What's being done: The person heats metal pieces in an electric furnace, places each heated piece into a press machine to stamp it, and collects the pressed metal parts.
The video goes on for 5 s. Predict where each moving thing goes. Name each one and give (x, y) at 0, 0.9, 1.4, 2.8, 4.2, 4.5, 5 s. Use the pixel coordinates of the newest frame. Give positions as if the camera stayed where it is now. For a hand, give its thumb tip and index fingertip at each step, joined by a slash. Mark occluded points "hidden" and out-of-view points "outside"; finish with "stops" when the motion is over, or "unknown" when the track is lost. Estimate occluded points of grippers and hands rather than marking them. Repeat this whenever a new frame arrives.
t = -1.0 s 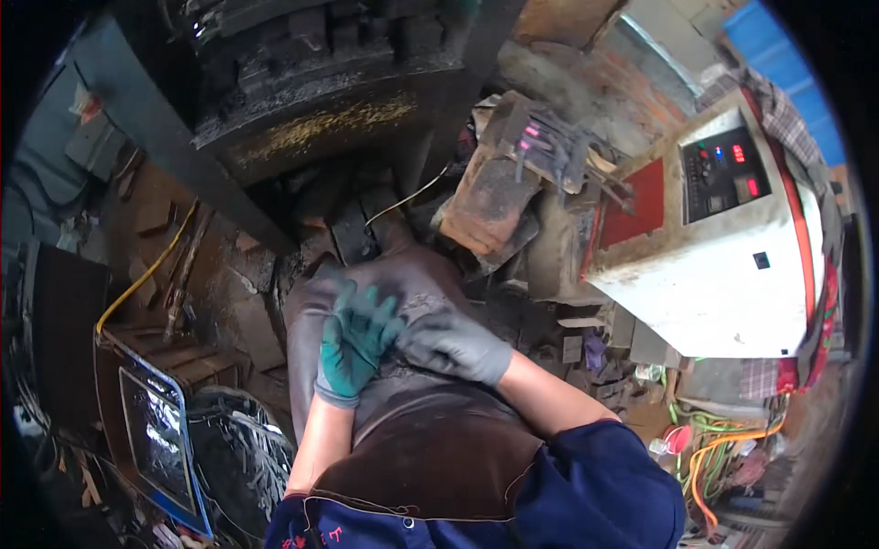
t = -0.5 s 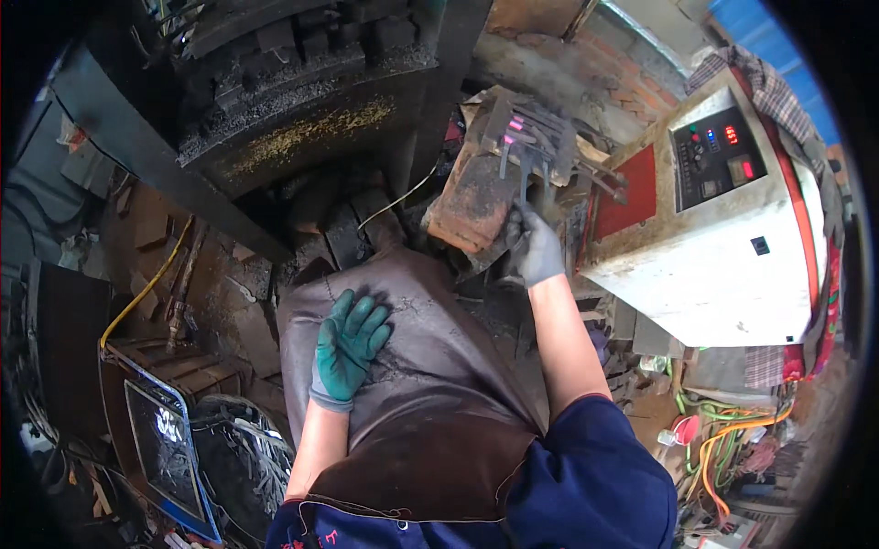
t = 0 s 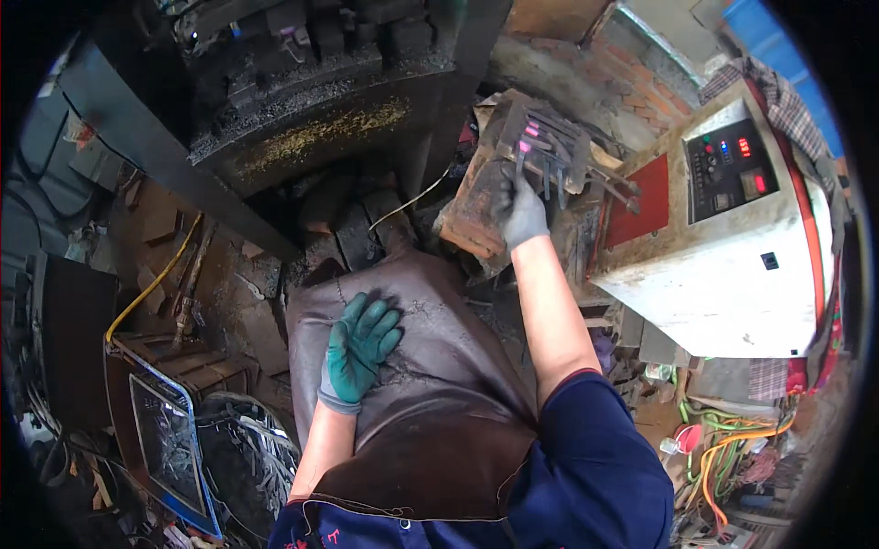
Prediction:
metal blank with long handle and heated tip: (293, 47) (288, 104) (169, 297) hidden hidden hidden hidden
metal blank with long handle and heated tip: (522, 156) (346, 46) (310, 53) (310, 53) (137, 379) hidden hidden
left hand: (340, 322)/(369, 296) (281, 165)/(312, 174) (207, 344)/(225, 341) (265, 119)/(291, 118) (153, 381)/(160, 369) (179, 378)/(187, 359) (261, 293)/(280, 282)
right hand: (520, 175)/(508, 176) (361, 68)/(343, 83) (319, 64)/(305, 95) (503, 162)/(485, 181) (502, 201)/(480, 205) (496, 228)/(490, 231) (549, 208)/(524, 219)

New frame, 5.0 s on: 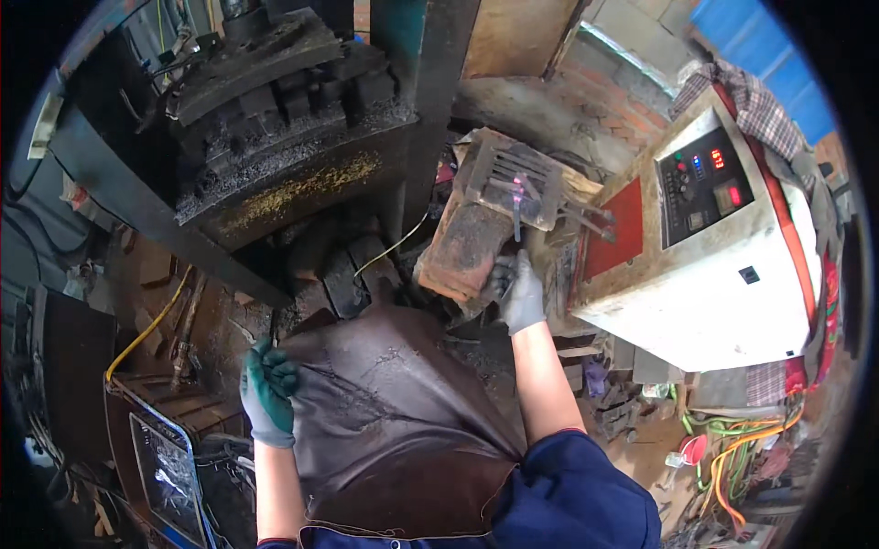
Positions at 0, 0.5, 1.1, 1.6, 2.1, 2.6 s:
metal blank with long handle and heated tip: hidden (270, 112) (237, 150) (192, 338) (185, 363) (141, 411)
metal blank with long handle and heated tip: (518, 210) (526, 218) (516, 225) (288, 130) (267, 101) hidden
left hand: (251, 351)/(268, 339) (259, 193)/(292, 193) (247, 202)/(275, 207) (227, 382)/(249, 380) (226, 409)/(250, 404) (170, 423)/(180, 410)
right hand: (524, 248)/(500, 261) (526, 235)/(511, 245) (520, 255)/(505, 265) (327, 160)/(321, 188) (283, 110)/(280, 132) (416, 192)/(398, 212)

